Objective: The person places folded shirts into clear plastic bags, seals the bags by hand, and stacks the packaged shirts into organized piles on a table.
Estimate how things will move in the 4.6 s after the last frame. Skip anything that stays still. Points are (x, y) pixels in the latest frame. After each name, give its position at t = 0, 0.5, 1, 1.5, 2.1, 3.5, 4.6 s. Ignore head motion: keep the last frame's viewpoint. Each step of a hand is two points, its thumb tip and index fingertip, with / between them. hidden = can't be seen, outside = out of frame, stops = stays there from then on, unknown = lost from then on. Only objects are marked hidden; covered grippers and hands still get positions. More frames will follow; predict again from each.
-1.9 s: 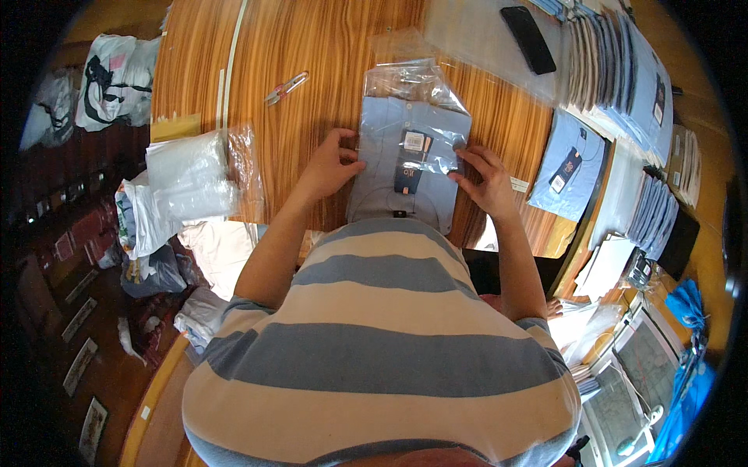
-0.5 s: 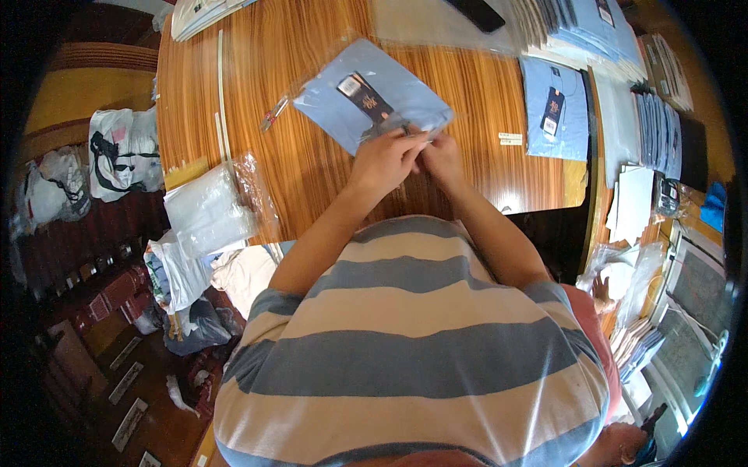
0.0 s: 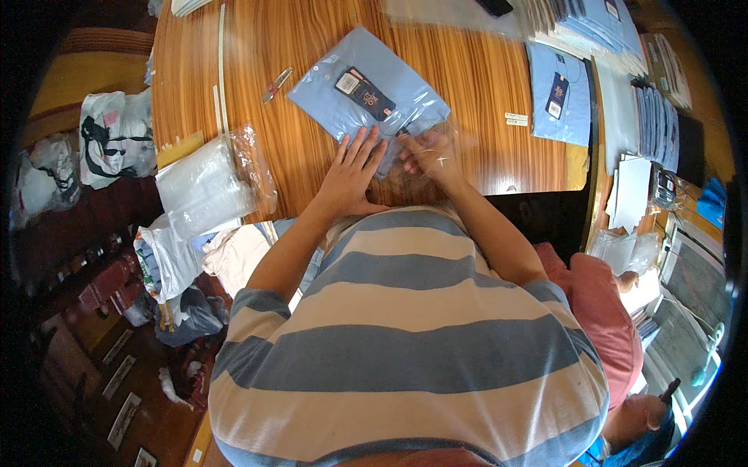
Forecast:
light blue shirt in clear bag: (369, 99) (393, 153) (358, 113) (381, 80) (390, 72) (407, 75) (409, 78)
left hand: (389, 196)/(387, 140) (375, 205)/(392, 193) (405, 103)/(383, 67) (426, 136)/(442, 99) (445, 141)/(463, 121) (445, 143)/(469, 131) (411, 176)/(423, 142)
right hand: (404, 134)/(406, 151) (476, 198)/(494, 160) (422, 131)/(423, 128) (451, 154)/(452, 137) (477, 143)/(474, 136) (427, 178)/(423, 165) (457, 195)/(453, 158)

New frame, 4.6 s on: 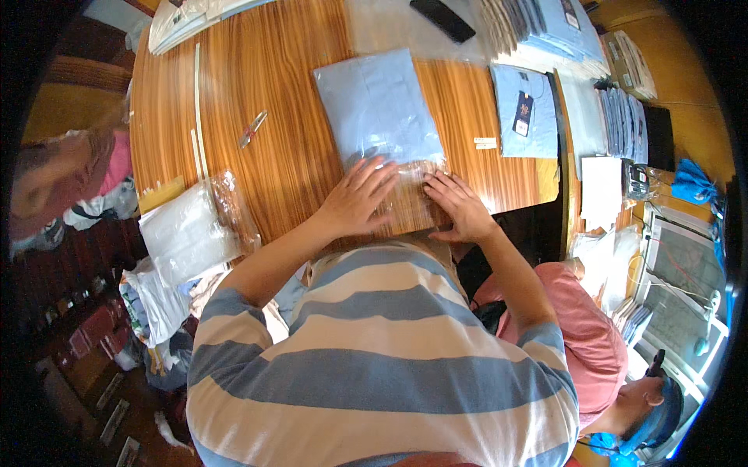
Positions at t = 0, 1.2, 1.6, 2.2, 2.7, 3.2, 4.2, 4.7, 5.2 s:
light blue shirt in clear bag: (379, 113) (367, 129) (363, 129) (367, 116) (363, 140) (368, 145) (344, 111) (311, 94) (163, 166)
left hand: (388, 210)/(397, 175) (333, 155)/(336, 159) (328, 156)/(325, 161) (371, 155)/(357, 122) (361, 151)/(354, 113) (376, 157)/(365, 123) (326, 141)/(327, 129) (275, 126)/(263, 95) (156, 210)/(147, 211)
right hand: (434, 223)/(427, 188) (423, 139)/(424, 144) (417, 130)/(423, 142) (375, 141)/(376, 114) (393, 162)/(398, 130) (361, 155)/(375, 111) (380, 183)/(379, 159) (354, 120)/(356, 119) outside

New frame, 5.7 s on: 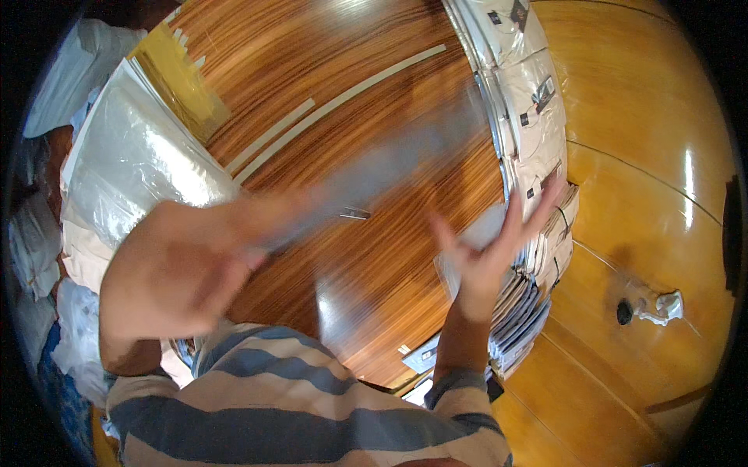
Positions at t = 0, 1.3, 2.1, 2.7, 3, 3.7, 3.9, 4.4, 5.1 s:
light blue shirt in clear bag: (374, 173) (520, 118) (506, 5) stops
light blue shirt in clear bag: (423, 354) (423, 354) (423, 354) (399, 341) (432, 295) (545, 106) (543, 100) stops
light blue shirt in clear bag: (523, 334) (523, 334) (523, 334) (523, 334) (523, 334) (523, 334) (523, 334) (512, 309) (551, 311)
left hand: (243, 265)/(280, 197) (452, 67)/(456, 39) outside (385, 339)/(384, 326) (413, 278)/(414, 262) outside (435, 18)/(426, 17) (459, 323)/(458, 311) (491, 226)/(492, 214)
right hand: (443, 208)/(521, 176) (457, 181)/(490, 169) (404, 336)/(422, 333) (390, 352)/(391, 347) (425, 318)/(427, 308) (550, 140)/(544, 154) (508, 277)/(513, 277) (514, 340)/(505, 340) (552, 345)/(555, 346)

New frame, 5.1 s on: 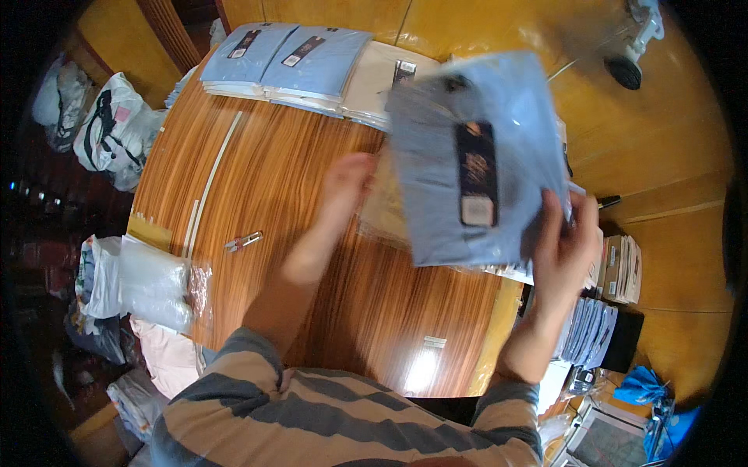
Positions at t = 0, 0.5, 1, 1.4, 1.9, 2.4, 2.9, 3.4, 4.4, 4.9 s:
light blue shirt in clear bag: (477, 163) (392, 75) stops
light blue shirt in clear bag: hidden (557, 218) (558, 219) (549, 222) (361, 242) (230, 53) (231, 49) (246, 49) stops
light blue shirt in clear bag: hidden hidden hidden hidden (549, 223) (549, 223) (538, 194) (554, 211) (298, 66) (301, 49)
left hand: (366, 166)/(366, 157) (313, 105)/(314, 108) (324, 147)/(327, 148) (485, 232)/(491, 239) (300, 233)/(324, 216) (201, 69)/(199, 66) (193, 62)/(200, 59) (208, 55)/(212, 56) (216, 59)/(220, 61) (219, 58)/(224, 56)
right hand: (546, 201)/(555, 199) (428, 85)/(439, 86) (521, 210)/(563, 201) (534, 251)/(545, 232) (441, 247)/(443, 228) (265, 32)/(286, 27) (506, 175)/(536, 169) (562, 234)/(565, 234) (306, 95)/(310, 59) (296, 93)/(294, 51)

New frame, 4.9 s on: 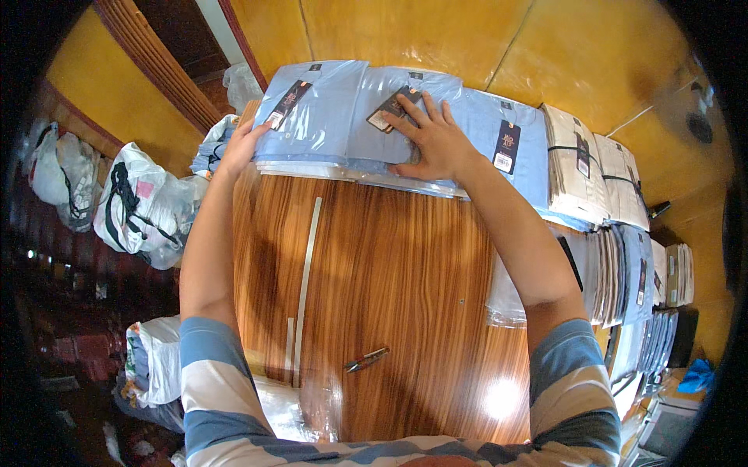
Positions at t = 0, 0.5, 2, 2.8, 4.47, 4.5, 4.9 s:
light blue shirt in clear bag: (637, 274) (647, 283) (517, 148) (501, 147) stops
light blue shirt in clear bag: hidden hidden (639, 281) (632, 284) (517, 389) (529, 391) (552, 413)
cream shirt in clear bag: hidden hidden hidden hidden (434, 374) (437, 380) (440, 399)
left hand: (268, 123)/(270, 118) (236, 126)/(233, 119) (442, 179)/(449, 147) (558, 321)/(569, 327) (427, 390)/(422, 370) (436, 396)/(435, 375) (488, 365)/(500, 355)
right hand: (395, 171)/(384, 115) (610, 321)/(631, 307) (506, 195)/(517, 156) (628, 318)/(640, 297) (543, 395)/(549, 387) (554, 399)/(560, 392) (591, 410)/(594, 401)

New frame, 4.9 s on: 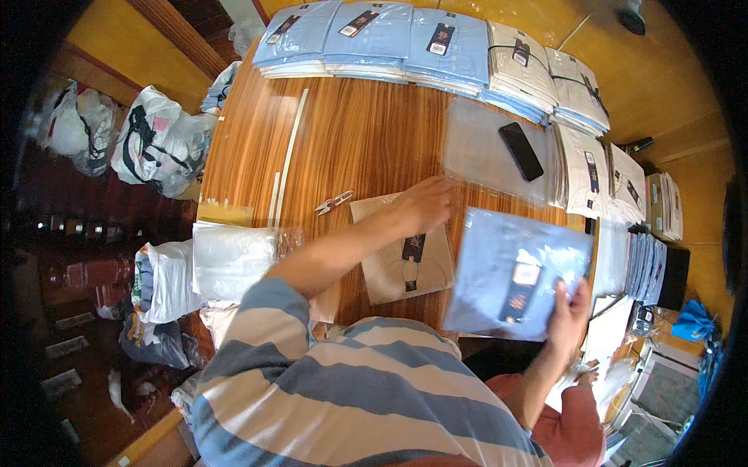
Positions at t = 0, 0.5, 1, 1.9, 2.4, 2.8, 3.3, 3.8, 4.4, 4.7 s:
light blue shirt in clear bag: (517, 276) (409, 244) (305, 45) (306, 18) stops
cream shirt in clear bag: (403, 248) (392, 192) hidden hidden hidden hidden hidden hidden hidden hidden
cream shirt in clear bag: (583, 170) (583, 170) (583, 170) (583, 170) (583, 170) (573, 177) (580, 188) (414, 258) (414, 264) (419, 269)
cream shirt in clear bag: hidden hidden hidden hidden hidden hidden (571, 204) (464, 261) (457, 285) hidden
left hand: (448, 216)/(458, 206) (379, 260)/(363, 235) (268, 50)/(264, 40) (243, 17)/(234, 21) (517, 167)/(514, 158) (555, 183)/(548, 179) (553, 159)/(546, 165) (367, 252)/(363, 253) (440, 240)/(439, 231) (423, 264)/(439, 224)
right hand: (561, 282)/(564, 276) (440, 241)/(449, 234) (334, 26)/(349, 20) (424, 194)/(431, 177) (602, 236)/(602, 237) (589, 190)/(592, 196) (614, 187)/(610, 187) (462, 279)/(468, 270) (468, 239)/(463, 236) (468, 304)/(467, 305)

